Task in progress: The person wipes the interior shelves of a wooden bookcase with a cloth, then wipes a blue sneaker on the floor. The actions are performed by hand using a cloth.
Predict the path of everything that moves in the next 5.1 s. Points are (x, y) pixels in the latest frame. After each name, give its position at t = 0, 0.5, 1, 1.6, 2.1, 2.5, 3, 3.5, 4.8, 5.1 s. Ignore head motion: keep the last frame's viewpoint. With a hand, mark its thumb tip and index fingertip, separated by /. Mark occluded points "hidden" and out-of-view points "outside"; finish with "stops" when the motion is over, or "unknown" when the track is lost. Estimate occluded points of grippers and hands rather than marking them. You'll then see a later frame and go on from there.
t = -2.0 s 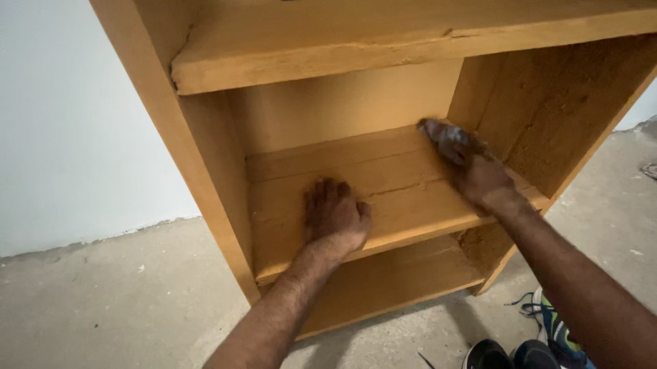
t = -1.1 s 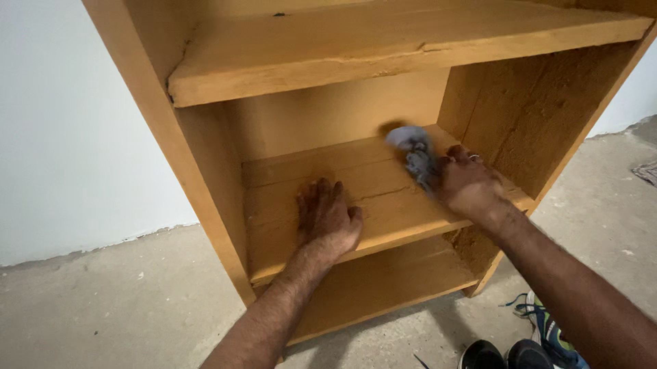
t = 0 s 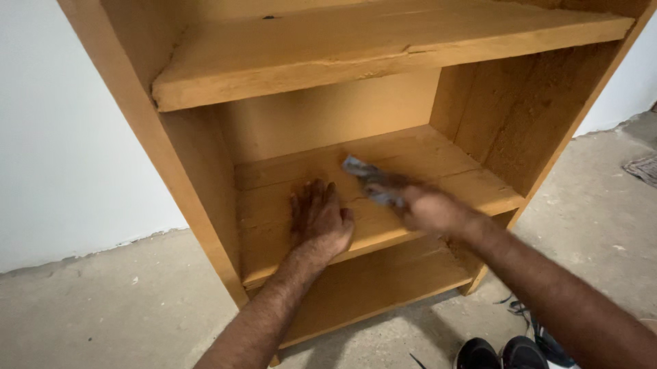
gray cloth: (371, 180) (409, 168) (379, 172) (371, 169) (364, 155) (393, 151) (347, 184) (413, 147) (374, 173) (347, 173)
left hand: (346, 209)/(328, 182) (347, 208)/(329, 183) (347, 207)/(332, 186) (351, 184)/(319, 165) (352, 180)/(324, 164) (356, 184)/(328, 167) (354, 182)/(325, 162) (358, 186)/(329, 171) (356, 186)/(324, 168) (357, 187)/(325, 168)
right hand: (408, 212)/(388, 187) (405, 199)/(388, 189) (410, 205)/(384, 185) (373, 219)/(361, 206) (384, 192)/(373, 170) (394, 190)/(381, 160) (372, 216)/(357, 209) (414, 177)/(408, 153) (369, 221)/(359, 206) (379, 207)/(363, 191)

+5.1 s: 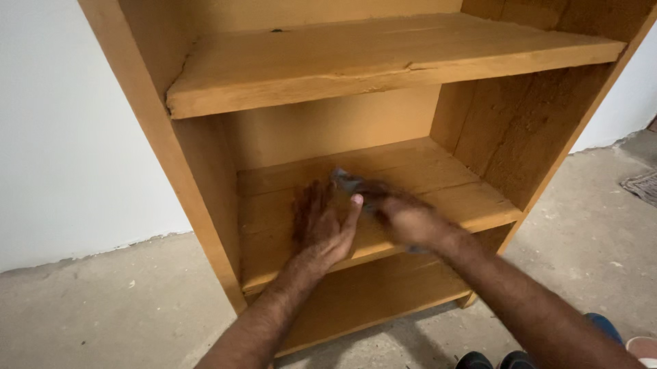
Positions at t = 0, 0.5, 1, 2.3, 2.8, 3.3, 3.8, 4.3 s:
gray cloth: (350, 184) (383, 181) (384, 171) (391, 183) (409, 179) (368, 182) (402, 165) (330, 167)
left hand: (360, 199)/(328, 179) (360, 200)/(326, 184) (360, 200)/(327, 186) (370, 209)/(339, 193) (372, 208)/(340, 193) (369, 208)/(341, 196) (368, 206)/(337, 195) (342, 171)/(329, 163)
right hand: (382, 219)/(366, 203) (379, 222)/(362, 204) (408, 213)/(382, 177) (395, 235)/(375, 207) (433, 203)/(411, 182) (385, 230)/(355, 191) (421, 185)/(411, 163) (333, 220)/(317, 203)

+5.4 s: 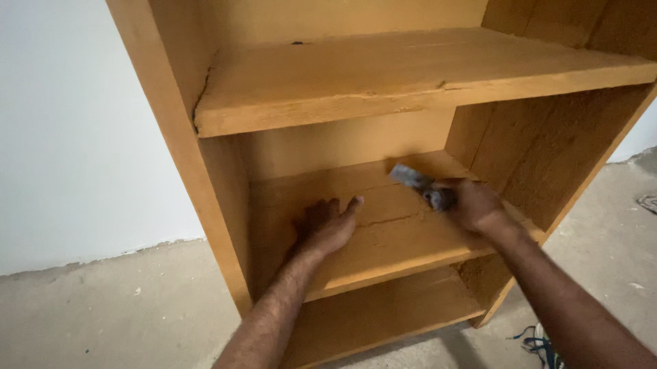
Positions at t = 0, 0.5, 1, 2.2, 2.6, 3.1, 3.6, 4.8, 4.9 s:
gray cloth: (423, 186) (356, 241) (438, 177) (392, 196) (420, 193) (435, 178) (407, 199) (422, 181) (379, 196)
left hand: (361, 199)/(338, 208) (356, 184)/(339, 185) (376, 212)/(345, 191) (374, 221)/(352, 198) (374, 223)/(352, 198) (381, 223)/(355, 201) (387, 223)/(359, 198) (386, 224)/(359, 200) (389, 226)/(365, 197)
right hand: (447, 210)/(428, 191) (364, 260)/(346, 237) (442, 206)/(437, 186) (425, 226)/(409, 209) (404, 218)/(406, 211) (438, 209)/(438, 192) (410, 223)/(398, 207) (418, 219)/(408, 209) (393, 225)/(367, 200)

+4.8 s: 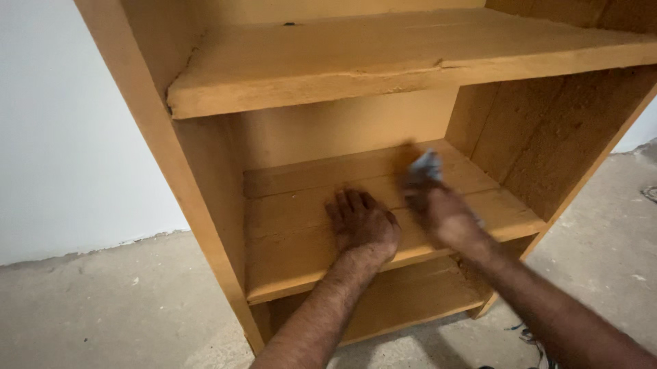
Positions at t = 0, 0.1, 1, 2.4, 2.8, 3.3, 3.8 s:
gray cloth: (424, 170) (380, 185) (416, 175) (435, 174) (448, 168) (400, 188) (402, 179)
right hand: (420, 208)/(409, 199) (395, 214)/(367, 189) (407, 198)/(417, 165) (417, 201)/(442, 170) (441, 191)/(461, 163) (396, 214)/(398, 195) (411, 210)/(414, 178)

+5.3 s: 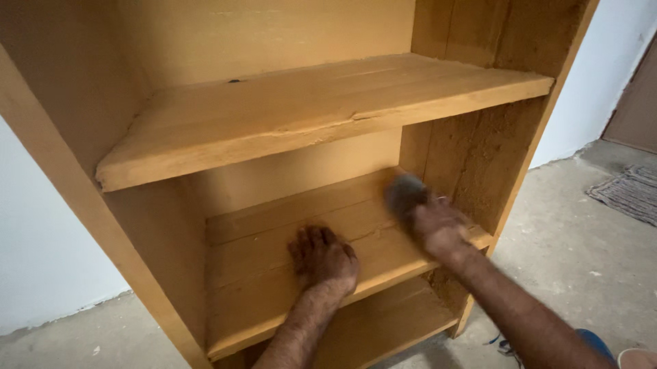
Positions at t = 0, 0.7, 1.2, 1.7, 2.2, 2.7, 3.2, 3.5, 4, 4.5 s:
gray cloth: (407, 196) (395, 208) (363, 237) (422, 211) (383, 268) (411, 276) (431, 282) (422, 289) (406, 301) (391, 313)
left hand: (345, 243)/(321, 225) (348, 246)/(324, 225) (346, 246)/(324, 228) (349, 252)/(329, 231) (363, 272)/(337, 243) (373, 270)/(339, 241) (371, 269)/(340, 240) (375, 271)/(341, 241) (402, 351)/(393, 339) (394, 345)/(383, 337)
right hand: (418, 234)/(411, 216) (411, 221)/(394, 209) (384, 278)/(367, 251) (438, 247)/(425, 222) (395, 323)/(388, 317) (447, 270)/(443, 258) (414, 297)/(408, 286) (387, 331)/(380, 323) (409, 338)/(408, 336) (375, 338)/(359, 318)

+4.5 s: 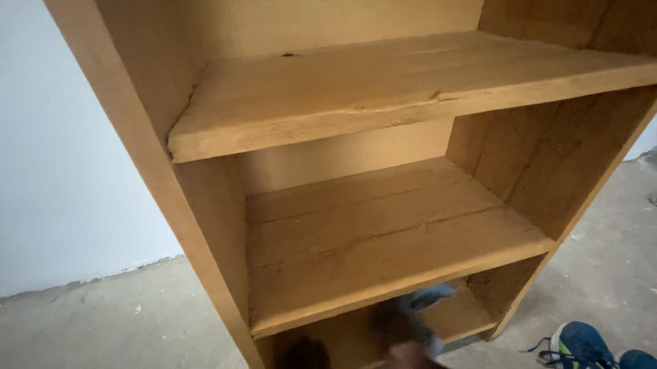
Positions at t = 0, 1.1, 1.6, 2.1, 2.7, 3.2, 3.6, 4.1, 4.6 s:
gray cloth: (419, 311) (403, 310) (376, 329) (407, 311) (387, 319) (431, 315) (478, 351) (536, 334) (634, 356)
left hand: (424, 345)/(411, 335) (385, 348)/(368, 315) (366, 337)/(348, 315) (369, 330)/(351, 310) (360, 330)/(354, 318) (432, 356)/(427, 342) (463, 305)/(447, 266) (512, 287)/(493, 253) (592, 281)/(570, 257)
right hand: (400, 335)/(384, 313) (402, 332)/(396, 301) (371, 349)/(363, 341) (377, 334)/(380, 302) (382, 330)/(379, 312) (438, 301)/(441, 286) (489, 300)/(478, 298) (563, 285)/(550, 281) outside/(648, 286)

